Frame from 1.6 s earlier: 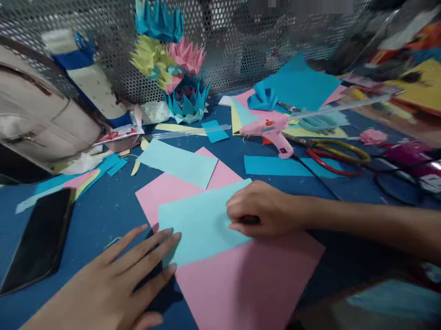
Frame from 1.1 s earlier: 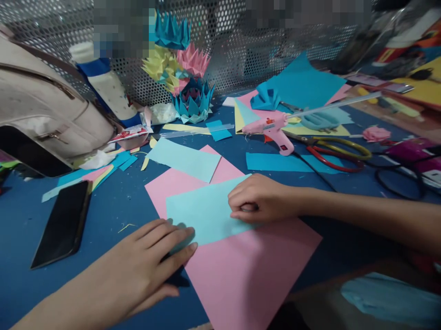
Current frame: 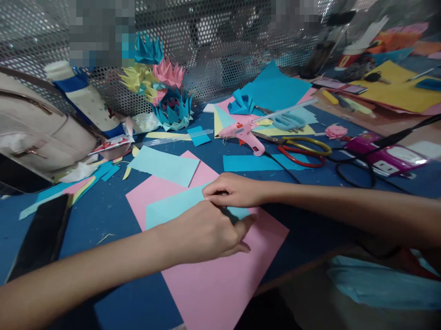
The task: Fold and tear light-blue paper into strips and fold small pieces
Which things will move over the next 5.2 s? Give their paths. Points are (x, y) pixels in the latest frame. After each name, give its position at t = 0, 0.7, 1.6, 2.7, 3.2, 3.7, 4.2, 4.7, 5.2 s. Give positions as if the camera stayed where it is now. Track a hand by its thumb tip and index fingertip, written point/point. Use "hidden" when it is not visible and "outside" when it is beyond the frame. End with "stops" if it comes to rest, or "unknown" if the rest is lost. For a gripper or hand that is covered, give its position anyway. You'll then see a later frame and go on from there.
large light-blue creased paper sheet: (196, 209) (195, 217) (178, 201) (189, 208) (186, 211) (184, 209) stops
left hand: (246, 250)/(245, 222) (151, 284)/(170, 257) (169, 193)/(153, 203) (166, 206)/(166, 216) (162, 206)/(165, 216) stops
right hand: (210, 201)/(222, 205) (207, 203)/(226, 200) (220, 160)/(218, 152) (208, 179)/(240, 207) (208, 181)/(229, 206) (211, 177)/(233, 202) (211, 171)/(238, 198) (210, 164)/(241, 184) (216, 159)/(242, 184)

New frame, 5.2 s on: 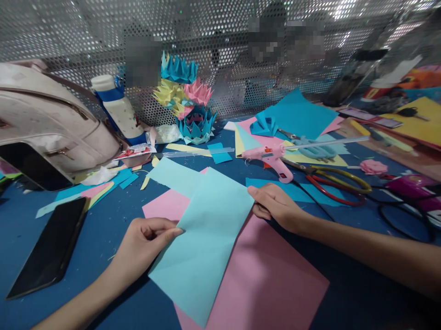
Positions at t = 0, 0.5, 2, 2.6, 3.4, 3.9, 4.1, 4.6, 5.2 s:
large light-blue creased paper sheet: (204, 237) (204, 236) (204, 220) (173, 194) (142, 175) (147, 180) (145, 178) (144, 181) (171, 193)
left hand: (182, 230)/(181, 241) (181, 229)/(181, 239) (177, 221)/(178, 227) (150, 199)/(152, 196) (133, 191)/(140, 190) (138, 195)/(144, 197) (135, 195)/(142, 196) (133, 196)/(141, 197) (148, 200)/(154, 200)
right hand: (246, 187)/(273, 218) (247, 190)/(272, 214) (228, 213)/(259, 239) (187, 218)/(219, 241) (222, 232)/(210, 235) (217, 205)/(201, 206) (208, 207)/(202, 211) (205, 206)/(206, 210) (259, 260)/(249, 243)

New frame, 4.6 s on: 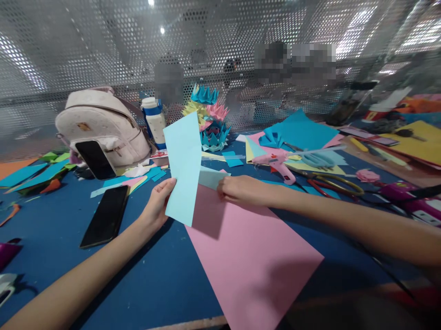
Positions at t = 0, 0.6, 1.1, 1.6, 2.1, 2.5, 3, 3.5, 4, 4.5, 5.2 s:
large light-blue creased paper sheet: (185, 171) (201, 181) (217, 207) (215, 209) (252, 279) (238, 264) (233, 249) (234, 248) (225, 245) (224, 246) (225, 251)
left hand: (179, 179)/(180, 183) (187, 184)/(187, 187) (210, 194)/(205, 184) (209, 194)/(197, 197) (214, 203)/(214, 187) (229, 209)/(218, 210) (223, 209)/(217, 215) (225, 210)/(217, 216) (214, 217)/(200, 217) (213, 214)/(196, 215) (218, 215)/(214, 216)
right hand: (224, 196)/(224, 200) (268, 215)/(261, 214) (233, 193)/(254, 211) (265, 184)/(251, 175) (251, 213)/(235, 203) (227, 210)/(231, 213) (224, 209)/(225, 217) (225, 209)/(224, 218) (231, 213)/(228, 214) (228, 209)/(231, 212) (224, 213)/(221, 213)

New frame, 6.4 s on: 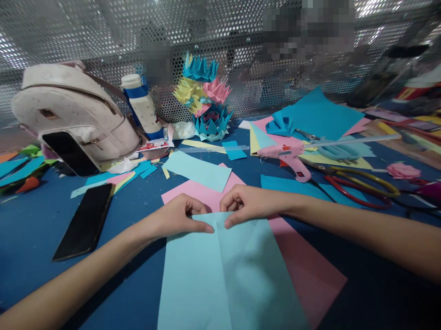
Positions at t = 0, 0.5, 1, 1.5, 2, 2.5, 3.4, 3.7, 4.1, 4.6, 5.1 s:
large light-blue creased paper sheet: (224, 274) (224, 271) (219, 269) (214, 265) (212, 257) (215, 243) (207, 224) (206, 225) (206, 223) (206, 224) (207, 229)
left hand: (217, 233)/(202, 230) (212, 239)/(208, 231) (207, 233)/(207, 230) (192, 237)/(190, 230) (187, 233)/(187, 229) (182, 209)/(179, 210) (178, 187)/(178, 187) (176, 188)/(177, 186) (176, 188)/(178, 188) (177, 187)/(178, 188) (185, 196)/(178, 185)
right hand: (227, 231)/(228, 226) (227, 229)/(230, 223) (230, 230)/(226, 227) (234, 230)/(231, 224) (229, 223)/(231, 221) (230, 189)/(221, 191) (222, 184)/(216, 175) (223, 184)/(220, 173) (221, 184)/(216, 176) (222, 184)/(216, 177) (219, 190)/(221, 185)

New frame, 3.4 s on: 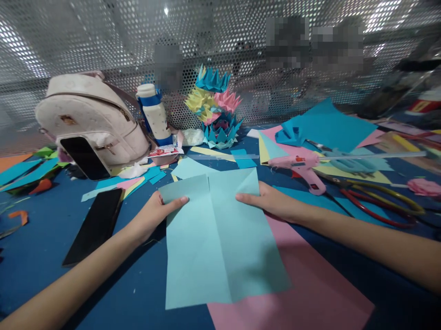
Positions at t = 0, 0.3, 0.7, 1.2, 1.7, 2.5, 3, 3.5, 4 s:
large light-blue creased paper sheet: (218, 236) (218, 237) (218, 235) (218, 236) (219, 241) (219, 242) (222, 235) (221, 233) (216, 224)
left hand: (189, 196)/(188, 195) (188, 197)/(187, 195) (188, 197)/(188, 196) (189, 196)/(188, 196) (197, 206)/(188, 194) (196, 206)/(188, 196) (195, 208)/(189, 194) (193, 206)/(188, 191) (193, 205)/(187, 195)
right hand: (235, 195)/(226, 185) (235, 195)/(230, 183) (234, 194)/(226, 185) (235, 194)/(226, 186) (232, 201)/(232, 195) (232, 200)/(230, 194) (233, 200)/(231, 191) (233, 200)/(231, 192) (232, 198)/(231, 195)

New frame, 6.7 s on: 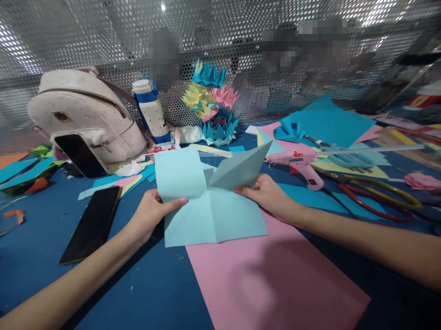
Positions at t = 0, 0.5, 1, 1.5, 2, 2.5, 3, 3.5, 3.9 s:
large light-blue creased paper sheet: (210, 199) (210, 199) (208, 195) (208, 195) (208, 190) (206, 189) stops
right hand: (232, 190)/(227, 181) (232, 189)/(227, 180) (232, 189)/(228, 182) (232, 188)/(228, 181) (235, 185)/(230, 178) (236, 182)/(229, 178) (235, 182)/(229, 175) (235, 181)/(229, 174) (233, 191)/(227, 185)

